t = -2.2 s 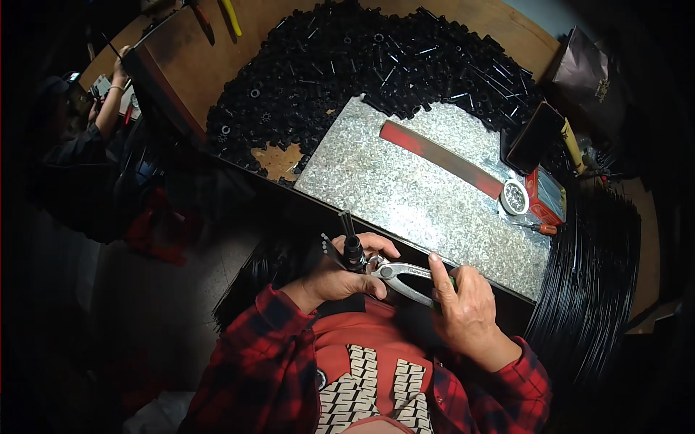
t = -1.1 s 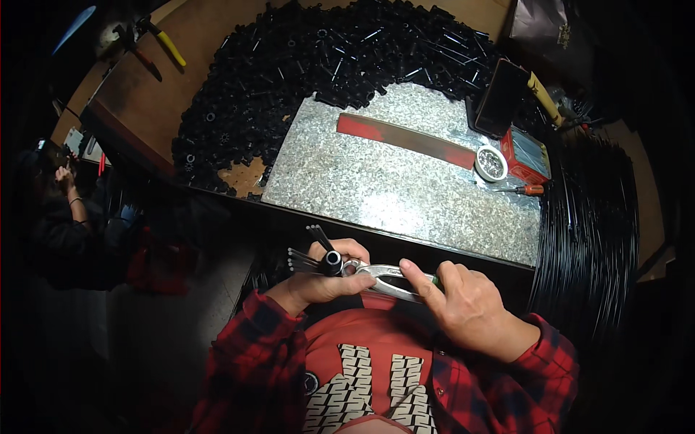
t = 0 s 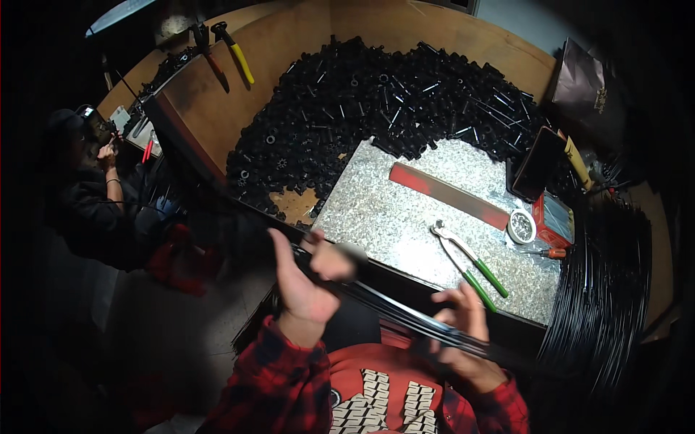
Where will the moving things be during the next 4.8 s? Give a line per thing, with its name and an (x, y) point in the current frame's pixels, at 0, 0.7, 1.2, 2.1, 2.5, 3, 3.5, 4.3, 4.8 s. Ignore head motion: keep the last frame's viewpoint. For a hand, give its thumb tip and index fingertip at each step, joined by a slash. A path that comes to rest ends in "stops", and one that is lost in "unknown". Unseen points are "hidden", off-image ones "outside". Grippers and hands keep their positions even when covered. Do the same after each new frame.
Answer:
bundle of black umbrella ribs with runner: (402, 315) (423, 300) (454, 298) (454, 273) (454, 278) (433, 288) (437, 297) (431, 298) (431, 297)
black plastic notched umbrella hub: hidden hidden hidden hidden (322, 177) (422, 216) (439, 230) (442, 247) (438, 239)
left hand: (267, 231)/(318, 237) (438, 271)/(426, 194) (462, 283)/(467, 270) (289, 187)/(282, 180) (329, 180)/(327, 162) (412, 228)/(422, 200) (429, 255)/(439, 221) (422, 253)/(434, 239) (430, 254)/(446, 225)
right hand: (431, 355)/(452, 288) (392, 330)/(406, 337) (448, 309)/(457, 295) (468, 254)/(474, 256) (462, 259)/(474, 260) (436, 258)/(453, 267) (437, 263)/(453, 268) (433, 266)/(430, 269) (427, 271)/(417, 263)

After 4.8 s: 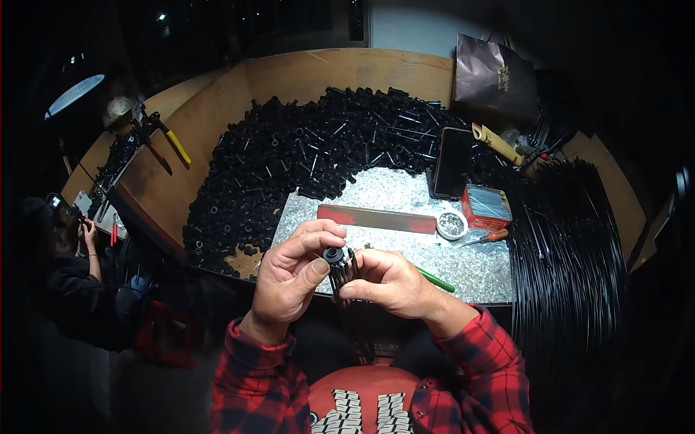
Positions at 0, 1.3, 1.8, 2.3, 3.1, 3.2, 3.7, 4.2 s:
bundle of black umbrella ribs with runner: (350, 304) (345, 312) (348, 291) (342, 291) (331, 291) (330, 291) (320, 296) (320, 298)
black plastic notched umbrella hub: (333, 256) (338, 277) (324, 246) (320, 257) (316, 269) (315, 275) (307, 279) (308, 284)
left hand: (329, 268)/(340, 244) (327, 282)/(345, 254) (340, 264)/(327, 243) (334, 273)/(322, 248) (326, 280)/(322, 263) (326, 284)/(324, 265) (334, 277)/(316, 268) (329, 280)/(316, 275)
right hand: (346, 284)/(337, 281) (345, 302)/(335, 296) (337, 277)/(351, 272) (334, 281)/(346, 281) (330, 291)/(338, 289) (329, 292)/(337, 289) (324, 293)/(334, 287) (323, 300)/(331, 289)

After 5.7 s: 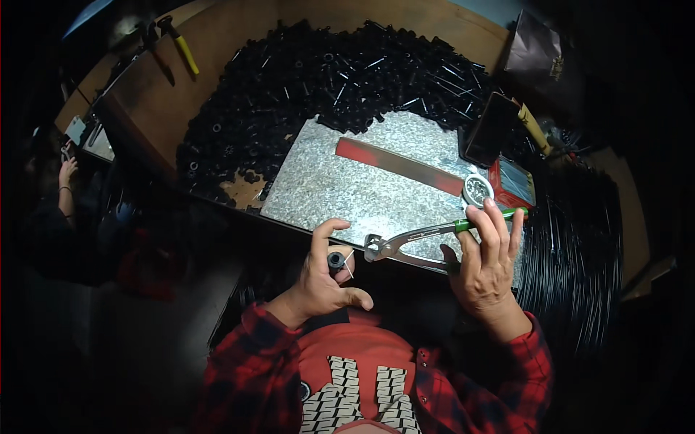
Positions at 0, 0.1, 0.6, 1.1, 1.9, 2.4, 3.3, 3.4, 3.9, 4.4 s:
green-handled end-cutting pliers: (437, 244) (429, 244) (418, 261) (392, 316) (402, 302) (390, 299) (467, 176) (461, 174) (468, 172) (398, 254)
bundle of black umbrella ribs with runner: (340, 269) (338, 271) (340, 265) (338, 281) (348, 284) (341, 281) (339, 290) (339, 289) (341, 281) (350, 274)
black plastic notched umbrella hub: (336, 260) (335, 262) (337, 259) (335, 275) (345, 278) (339, 275) (337, 285) (337, 284) (341, 276) (349, 269)
left hand: (373, 304)/(346, 224) (370, 303)/(345, 225) (381, 270)/(357, 246) (361, 321)/(360, 273) (375, 322)/(368, 281) (371, 321)/(367, 267) (360, 334)/(365, 261) (360, 331)/(363, 260) (369, 319)/(363, 252) (383, 306)/(363, 239)
right hand: (449, 245)/(461, 233) (446, 243)/(456, 232) (434, 267)/(448, 258) (401, 346)/(404, 330) (424, 325)/(415, 291) (409, 319)/(400, 297) (478, 192)/(485, 188) (475, 191)/(481, 188) (482, 190)/(486, 185) (378, 265)/(378, 261)

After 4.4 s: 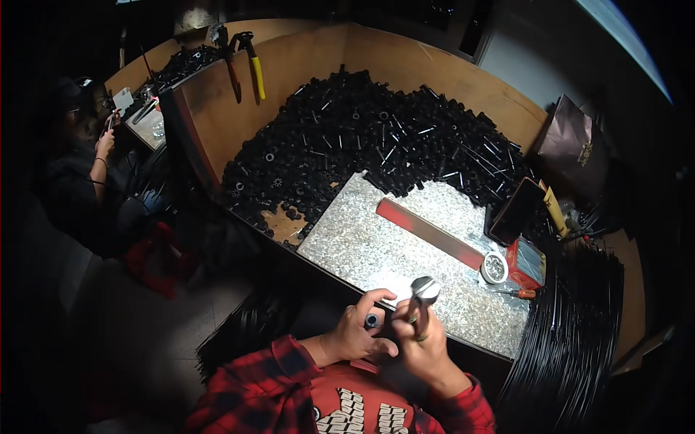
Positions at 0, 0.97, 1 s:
right hand: (399, 321)/(399, 318) (400, 308)/(405, 299) (399, 309)/(406, 300)

